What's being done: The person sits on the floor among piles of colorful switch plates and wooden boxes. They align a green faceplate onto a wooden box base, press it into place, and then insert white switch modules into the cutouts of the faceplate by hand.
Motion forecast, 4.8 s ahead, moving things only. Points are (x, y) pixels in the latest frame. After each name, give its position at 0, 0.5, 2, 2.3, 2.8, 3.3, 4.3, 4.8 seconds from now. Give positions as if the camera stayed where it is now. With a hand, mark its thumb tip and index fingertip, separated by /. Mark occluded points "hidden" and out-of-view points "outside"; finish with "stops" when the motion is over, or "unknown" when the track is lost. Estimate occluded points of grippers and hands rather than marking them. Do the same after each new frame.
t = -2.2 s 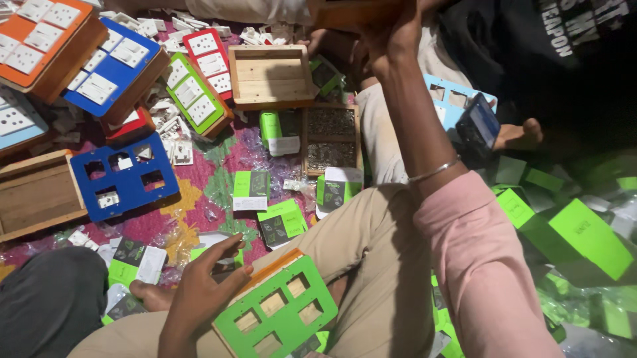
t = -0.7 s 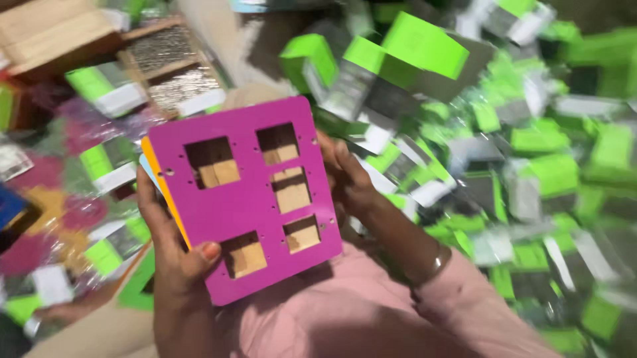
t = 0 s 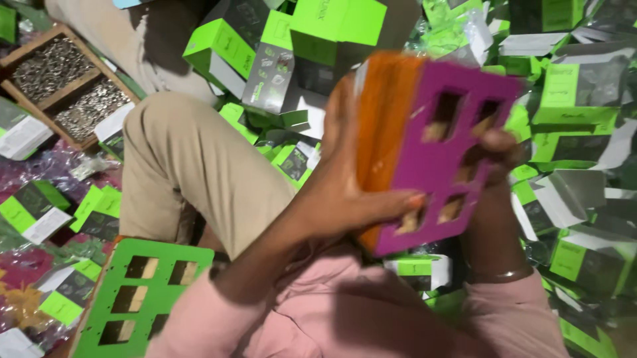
green faceplate: (144, 298) (144, 298) (144, 298) (144, 298) (146, 300) (120, 300) (131, 299) (127, 294)
stack of wooden boxes with magenta faceplate: (436, 154) (399, 71) (382, 80) (370, 86) stops
left hand: (409, 212)/(354, 93) (346, 97)/(333, 79) (330, 155)/(310, 110) (264, 223)/(244, 187) (145, 309)/(117, 279) (104, 294)/(86, 270) (101, 283)/(94, 271) (106, 297)/(82, 274)
right hand: (491, 135)/(470, 81) (437, 54)/(417, 42) (445, 40)/(472, 18) (394, 99)/(437, 60) (168, 252)/(107, 250) (141, 238)/(105, 239) (133, 237)/(107, 236) (137, 245)/(107, 241)

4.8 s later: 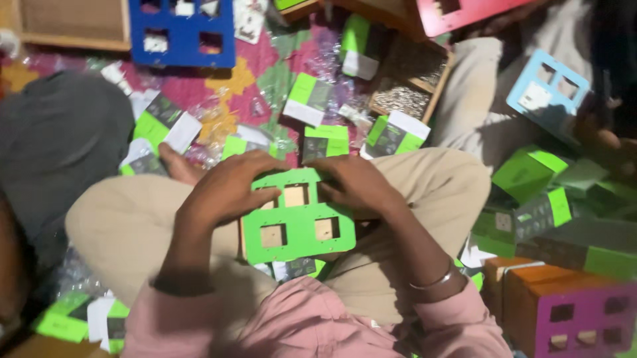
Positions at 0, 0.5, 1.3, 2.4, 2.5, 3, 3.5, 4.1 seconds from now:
green faceplate: (299, 216) (301, 221) (277, 209) (280, 210) (283, 212) (296, 219) (294, 219) (291, 181)
orange-sided wooden box base: (296, 218) (296, 223) (270, 208) (272, 209) (274, 210) (291, 218) (299, 220) (297, 220)
wooden box with red faceplate: (463, 12) (445, 8) (606, 329) (589, 323) (592, 324) (573, 329) stops
left hand: (278, 195)/(286, 166) (277, 199)/(286, 171) (251, 191)/(263, 160) (253, 193)/(262, 163) (257, 194)/(264, 164) (266, 195)/(266, 174) (263, 197)/(265, 178) (267, 152)/(277, 156)
right hand: (320, 190)/(309, 164) (474, 19)/(456, 27) outside outside outside (384, 232)/(399, 213) (328, 196)/(320, 172) (336, 163)/(339, 138)

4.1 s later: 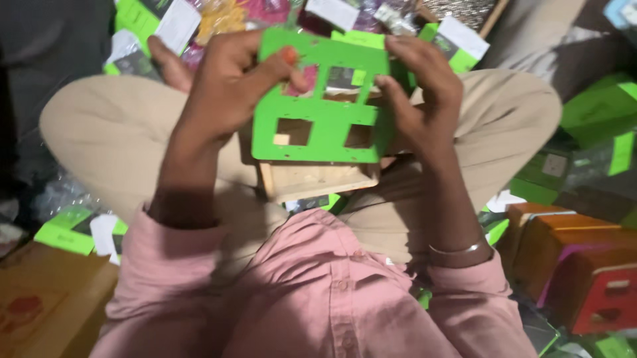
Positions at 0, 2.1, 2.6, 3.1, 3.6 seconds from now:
green faceplate: (323, 96) (308, 55) (334, 36) (338, 14) (476, 39)
left hand: (297, 52)/(306, 62) (235, 25)/(257, 45) (242, 9)/(272, 15) (287, 43)/outside (303, 160)/(354, 51)
right hand: (378, 79)/(389, 42) outside outside outside (362, 4)/(336, 24)

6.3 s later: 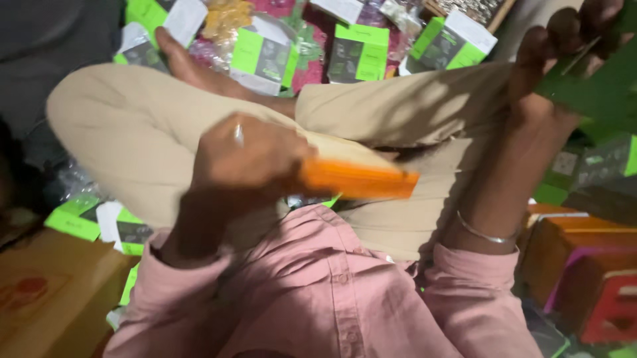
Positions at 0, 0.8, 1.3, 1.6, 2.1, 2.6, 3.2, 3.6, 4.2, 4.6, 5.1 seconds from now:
green faceplate: (592, 85) (591, 67) (545, 10) (496, 12) (481, 17) (371, 102) (336, 105) (339, 108) (344, 106) (342, 104) (333, 49)
orange-sided wooden box base: (348, 179) (311, 52) (235, 11) (245, 44) (244, 16) (332, 108) (332, 102) (335, 102) (342, 100) (341, 100) (331, 54)
left hand: (302, 153)/(301, 144) (215, 50)/(200, 31) (260, 77)/(268, 55) (260, 77)/(264, 47) (261, 90)/(241, 55) (271, 78)/(295, 83) (305, 113)/(305, 71) (308, 125)/(304, 60) (300, 131)/(302, 65) (295, 127)/(301, 65) (268, 98)/(257, 35)
right hand: (636, 41)/(612, 15) (629, 25)/outside (614, 3)/(584, 3) outside outside (443, 44)/(439, 29) (388, 54)/(387, 38) (374, 73)/(390, 23) (386, 55)/(395, 21) (379, 52)/(387, 20) (397, 86)/(391, 47)

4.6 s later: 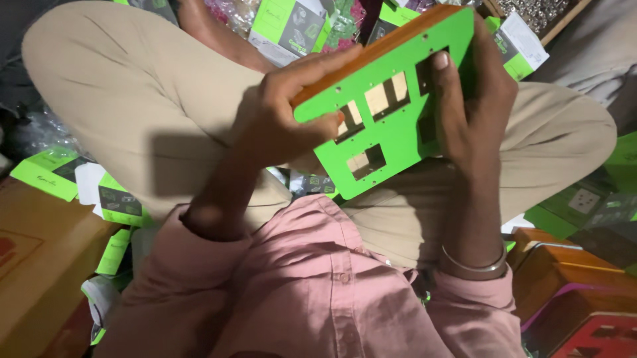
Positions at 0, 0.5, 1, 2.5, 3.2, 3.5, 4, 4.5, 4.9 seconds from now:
green faceplate: (386, 104) (392, 40) (387, 154) (384, 107) (507, 74) (507, 67) (451, 90) (401, 118) (389, 124)
orange-sided wooden box base: (381, 96) (390, 42) (393, 143) (383, 97) (376, 87) (372, 70) (374, 86) (403, 94) (397, 98)
left hand: (330, 121)/(350, 50) (308, 84)/(306, 3) (334, 135)/(333, 48) (338, 94)/(329, 35) (285, 56)/(308, 39) (268, 49)/(294, 23) (294, 62)/(315, 33) (318, 109)/(327, 59) (298, 116)/(330, 54)
right hand: (440, 53)/(458, 17) (453, 97)/(453, 49) (427, 166)/(397, 116) (450, 76)/(472, 37) (571, 49)/(612, 21) (583, 58)/(629, 26) (522, 61)/(558, 14) (467, 86)/(512, 41) (475, 89)/(504, 74)

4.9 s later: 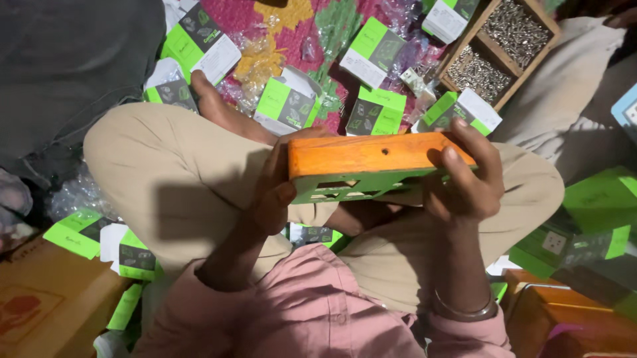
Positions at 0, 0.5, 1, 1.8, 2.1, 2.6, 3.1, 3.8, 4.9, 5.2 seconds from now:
green faceplate: (366, 185) (361, 175) (360, 175) (362, 179) (363, 180) (377, 184) (375, 184) (372, 181) (363, 180) (362, 172)
left hand: (291, 184)/(317, 131) (298, 149)/(319, 124) (296, 141)/(322, 134) (294, 140)/(330, 136) (299, 147)/(329, 133) (314, 162)/(335, 135) (305, 156)/(330, 132) (302, 148)/(333, 139) (303, 153)/(310, 145) (306, 147)/(319, 137)
right hand: (434, 154)/(448, 146) (414, 151)/(426, 117) (404, 149)/(422, 117) (408, 157)/(424, 121) (413, 162)/(425, 131) (427, 168)/(438, 138) (425, 166)/(440, 132) (422, 164)/(433, 132) (453, 169)/(455, 140) (441, 150)/(443, 127)

